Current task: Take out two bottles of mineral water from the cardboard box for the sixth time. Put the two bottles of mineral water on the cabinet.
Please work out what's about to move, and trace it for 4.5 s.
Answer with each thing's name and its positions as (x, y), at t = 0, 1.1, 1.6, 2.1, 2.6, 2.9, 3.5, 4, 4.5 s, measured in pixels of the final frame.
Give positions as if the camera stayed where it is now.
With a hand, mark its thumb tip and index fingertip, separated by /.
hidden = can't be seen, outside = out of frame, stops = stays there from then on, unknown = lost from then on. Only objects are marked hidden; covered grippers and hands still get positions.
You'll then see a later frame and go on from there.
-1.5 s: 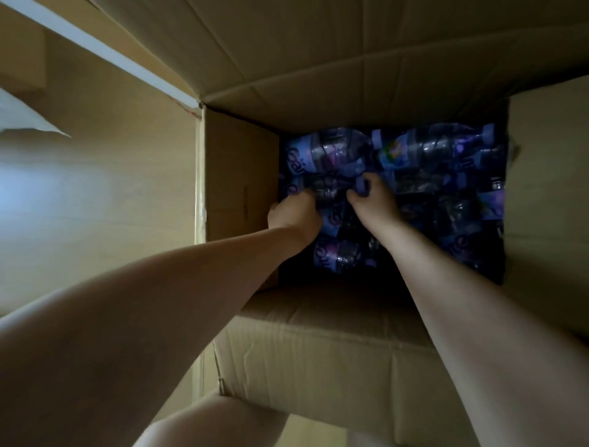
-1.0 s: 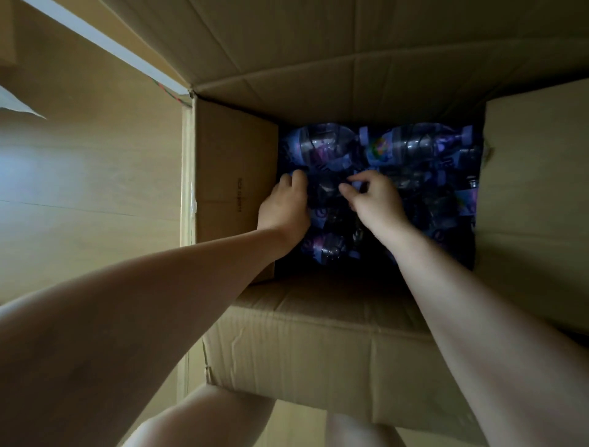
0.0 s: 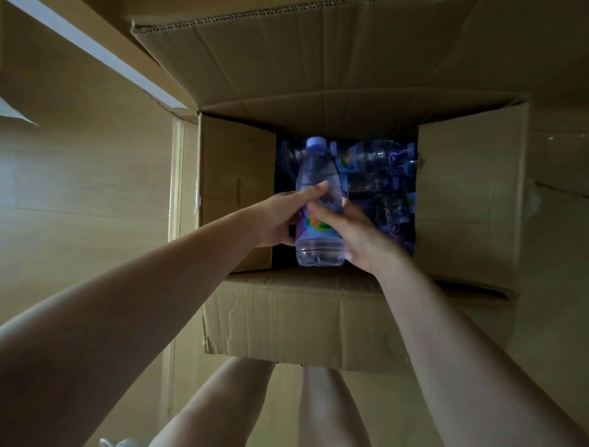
clear water bottle with blue cap: (319, 205) (294, 172) (301, 176) (293, 176) (283, 203) (243, 207) outside hidden hidden
clear water bottle with blue cap: hidden (306, 242) (306, 243) (334, 247) (339, 189) (295, 207) outside hidden hidden
left hand: (331, 188)/(330, 206) (302, 184)/(286, 164) (311, 185)/(293, 168) (308, 177)/(290, 174) (296, 199)/(293, 198) (256, 217)/(247, 202) outside unknown
right hand: (310, 200)/(305, 196) (310, 249)/(310, 238) (295, 251)/(318, 222) (328, 234)/(329, 246) (333, 251)/(326, 199) (257, 248)/(267, 223) outside unknown

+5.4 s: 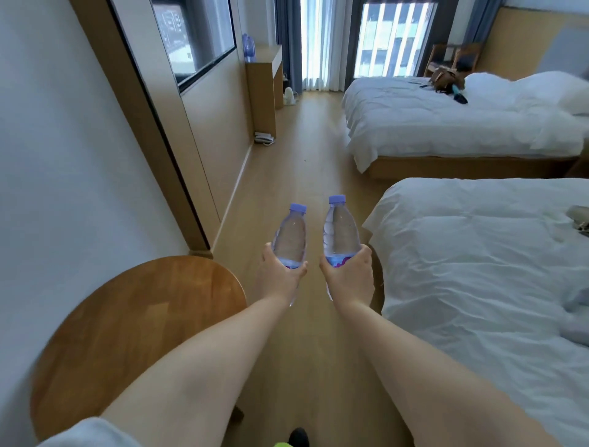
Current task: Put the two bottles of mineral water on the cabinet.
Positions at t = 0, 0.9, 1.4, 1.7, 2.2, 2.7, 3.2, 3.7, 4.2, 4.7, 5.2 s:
clear water bottle with blue cap: (289, 253) (315, 125) (309, 91) (308, 80) (306, 60) (293, 51) (290, 45) (282, 41) (266, 40) (258, 45) (256, 45)
clear water bottle with blue cap: (341, 247) (337, 123) (326, 91) (323, 77) (319, 58) (304, 51) (300, 44) (292, 38) (273, 35) (260, 46) (258, 43)
left hand: (306, 260)/(273, 243) (325, 125)/(308, 125) (317, 91)/(305, 91) (316, 79)/(305, 80) (313, 60)/(304, 60) (298, 51)/(291, 51) (294, 44)/(289, 45) (286, 39)/(280, 41) (270, 40)/(265, 41) (260, 45)/(255, 45) (260, 46)/(254, 45)
right hand: (319, 255)/(354, 246) (328, 123)/(344, 124) (318, 89)/(332, 93) (316, 77)/(328, 78) (314, 59)/(324, 59) (300, 51)/(308, 52) (297, 44)/(304, 46) (289, 38)/(293, 38) (272, 37)/(274, 35) (261, 45)/(259, 48) (260, 43)/(257, 45)

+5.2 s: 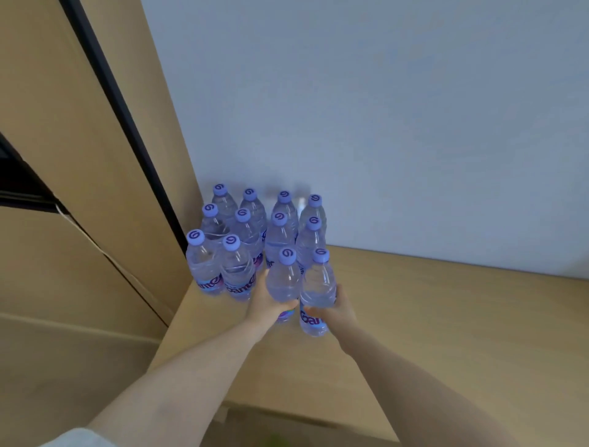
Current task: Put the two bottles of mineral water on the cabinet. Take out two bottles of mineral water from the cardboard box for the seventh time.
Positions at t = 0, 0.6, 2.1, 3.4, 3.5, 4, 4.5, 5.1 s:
clear water bottle with blue cap: (284, 284) (273, 282) (275, 270) hidden hidden hidden hidden hidden
clear water bottle with blue cap: (318, 291) (309, 285) (309, 273) hidden hidden hidden hidden hidden
left hand: (299, 304)/(287, 272) (294, 294)/(266, 277) (284, 287)/(273, 291) outside outside outside outside outside
right hand: (304, 304)/(317, 286) (308, 308)/(313, 277) (289, 288)/(319, 273) outside outside outside outside outside

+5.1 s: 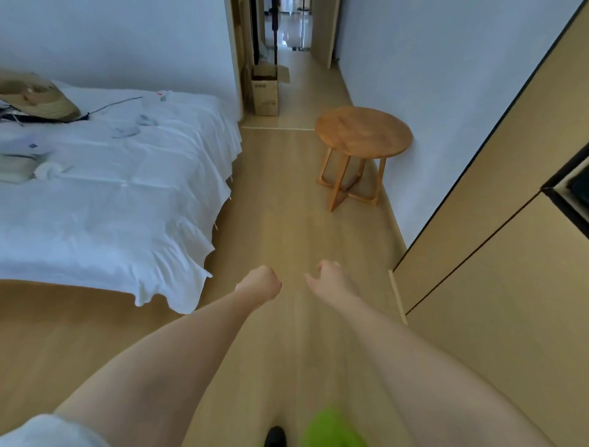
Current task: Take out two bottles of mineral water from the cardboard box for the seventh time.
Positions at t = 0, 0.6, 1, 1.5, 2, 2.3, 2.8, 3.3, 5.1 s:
left hand: (269, 280)/(271, 288) (282, 155)/(283, 159) (278, 110)/(278, 113) (284, 73)/(283, 77) (285, 49)/(285, 52) (283, 44)/(283, 46) (284, 32)/(285, 35) (283, 26)/(284, 24) (272, 85)/(273, 85)
right hand: (304, 273)/(320, 271) (301, 152)/(310, 157) (293, 107)/(300, 111) (292, 69)/(298, 74) (292, 45)/(296, 51) (292, 40)/(294, 44) (292, 29)/(294, 33) (291, 23)/(294, 23) (271, 85)/(271, 87)

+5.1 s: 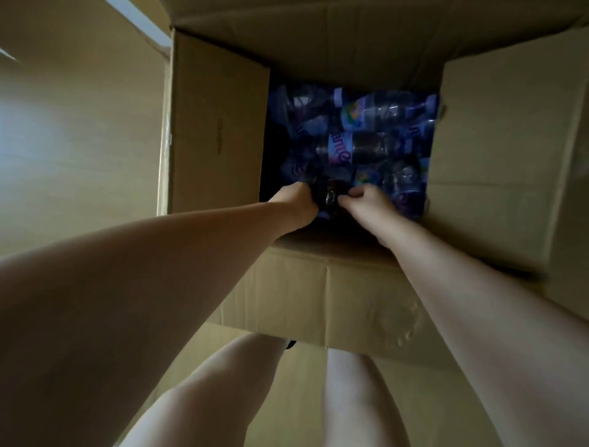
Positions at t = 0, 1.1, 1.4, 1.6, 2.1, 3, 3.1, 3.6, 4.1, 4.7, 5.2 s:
clear water bottle with blue cap: (320, 195) (304, 190) (301, 189) (324, 196) (303, 157) (289, 146) (293, 144) (301, 143) (339, 151) (76, 94) hidden
clear water bottle with blue cap: (359, 147) (359, 147) (359, 147) (359, 147) (359, 147) (359, 147) (359, 147) (355, 149) (361, 209) (283, 169) hidden

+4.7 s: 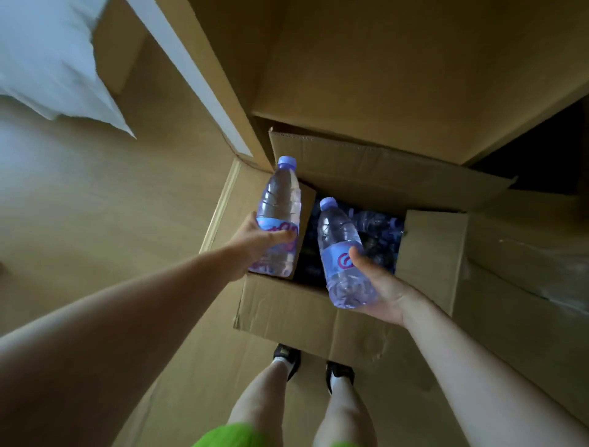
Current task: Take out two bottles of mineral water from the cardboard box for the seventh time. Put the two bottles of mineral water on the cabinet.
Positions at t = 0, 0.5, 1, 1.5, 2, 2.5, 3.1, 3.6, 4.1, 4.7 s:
clear water bottle with blue cap: (278, 218) outside outside outside outside outside outside outside outside outside
clear water bottle with blue cap: (342, 255) (139, 241) outside outside outside outside outside outside outside outside
left hand: (295, 235)/(281, 223) outside/(48, 300) outside outside outside outside outside outside outside outside
right hand: (346, 250)/(332, 276) (105, 293)/(146, 254) outside outside outside outside outside outside outside outside

